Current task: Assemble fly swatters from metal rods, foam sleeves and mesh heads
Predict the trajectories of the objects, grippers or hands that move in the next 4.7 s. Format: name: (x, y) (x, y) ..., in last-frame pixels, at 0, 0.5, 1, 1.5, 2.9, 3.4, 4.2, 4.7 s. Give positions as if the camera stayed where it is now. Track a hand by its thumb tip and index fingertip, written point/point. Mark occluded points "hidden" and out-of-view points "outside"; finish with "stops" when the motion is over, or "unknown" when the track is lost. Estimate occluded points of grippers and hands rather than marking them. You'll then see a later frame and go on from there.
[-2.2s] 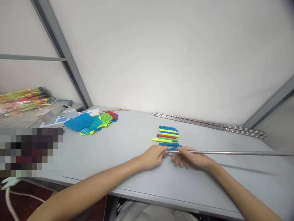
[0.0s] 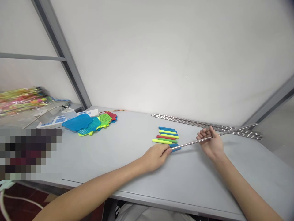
long silver metal rod: (209, 138) (196, 149) (194, 151) (193, 151) (204, 147) (202, 148) (201, 149) (198, 149)
left hand: (172, 149)/(168, 157) (179, 165)/(177, 173) (177, 163)/(171, 170) (178, 163)/(171, 171) (178, 161)/(167, 171) stops
right hand: (210, 127)/(207, 132) (201, 132)/(203, 138) (197, 136)/(200, 143) (194, 137)/(197, 144) (207, 134)/(209, 148) (204, 136)/(206, 150) (201, 136)/(204, 150) (198, 135)/(202, 148)

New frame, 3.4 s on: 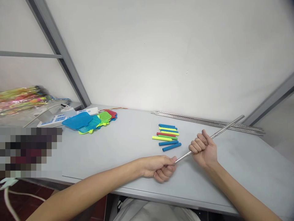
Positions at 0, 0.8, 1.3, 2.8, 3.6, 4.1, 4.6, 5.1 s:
long silver metal rod: (202, 144) (201, 145) (198, 145) (197, 146) (195, 146) stops
left hand: (178, 157)/(168, 167) (178, 157)/(168, 168) (179, 156)/(169, 168) (172, 151)/(167, 155) (174, 155)/(168, 162) stops
right hand: (204, 132)/(206, 146) (201, 133)/(204, 146) (198, 132)/(202, 144) (196, 137)/(200, 145) (195, 135)/(199, 146) (194, 136)/(198, 148) (193, 137)/(197, 148) (192, 138)/(196, 150)

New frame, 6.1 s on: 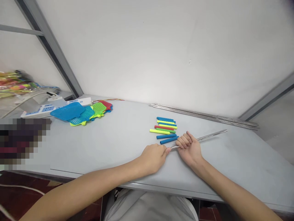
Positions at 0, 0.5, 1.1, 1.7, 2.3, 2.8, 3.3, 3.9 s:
left hand: (170, 149)/(164, 157) (171, 147)/(165, 155) (167, 142)/(162, 146) (166, 143)/(162, 147) (165, 144)/(162, 147) (164, 145)/(161, 149) stops
right hand: (187, 132)/(191, 143) (190, 128)/(193, 138) (199, 126)/(200, 134) (201, 128)/(203, 135) (199, 129)/(203, 138) (198, 132)/(202, 141) (197, 132)/(201, 142) (195, 133)/(199, 142)

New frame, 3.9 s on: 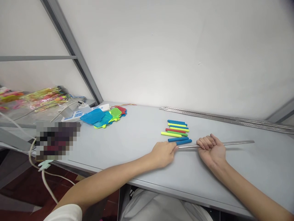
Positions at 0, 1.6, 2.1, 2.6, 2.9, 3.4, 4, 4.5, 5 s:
long silver metal rod: (208, 145) (204, 145) (202, 146) (201, 145) (202, 145) (201, 144) (203, 144) stops
right hand: (210, 136)/(215, 145) (207, 136)/(215, 142) (207, 137)/(216, 141) (206, 136)/(215, 141) (206, 137)/(213, 142) stops

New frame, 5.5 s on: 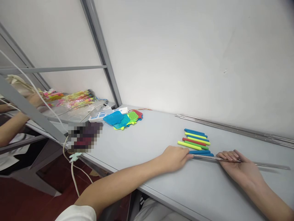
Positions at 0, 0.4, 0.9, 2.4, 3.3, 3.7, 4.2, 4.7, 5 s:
long silver metal rod: (231, 161) (230, 160) (230, 160) (219, 154) stops
left hand: (193, 157)/(185, 158) (193, 157)/(185, 158) (193, 156)/(185, 158) (186, 151)/(180, 157) (186, 152)/(179, 157) (186, 152)/(179, 156) (184, 148)/(178, 152) (184, 149)/(179, 154) (183, 149)/(178, 155)
right hand: (230, 153)/(240, 160) (230, 152)/(240, 159) (230, 153)/(240, 160) (224, 144)/(229, 157) (220, 146)/(227, 155) (219, 146)/(226, 155) (226, 147)/(234, 156) stops

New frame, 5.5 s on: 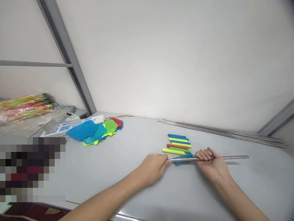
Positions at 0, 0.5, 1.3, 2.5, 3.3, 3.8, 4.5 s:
long silver metal rod: (202, 158) (202, 159) (202, 159) (206, 158) (208, 158) (209, 157) (207, 159)
left hand: (170, 161)/(164, 167) (170, 161)/(165, 167) (170, 161)/(164, 167) (172, 162)/(165, 171) (178, 165)/(172, 173) (173, 162)/(170, 169) (175, 169)/(172, 176)
right hand: (206, 149)/(213, 158) (206, 149)/(213, 157) (206, 149)/(212, 157) (210, 145)/(214, 158) (214, 143)/(219, 156) (216, 144)/(222, 153) (213, 144)/(221, 153)

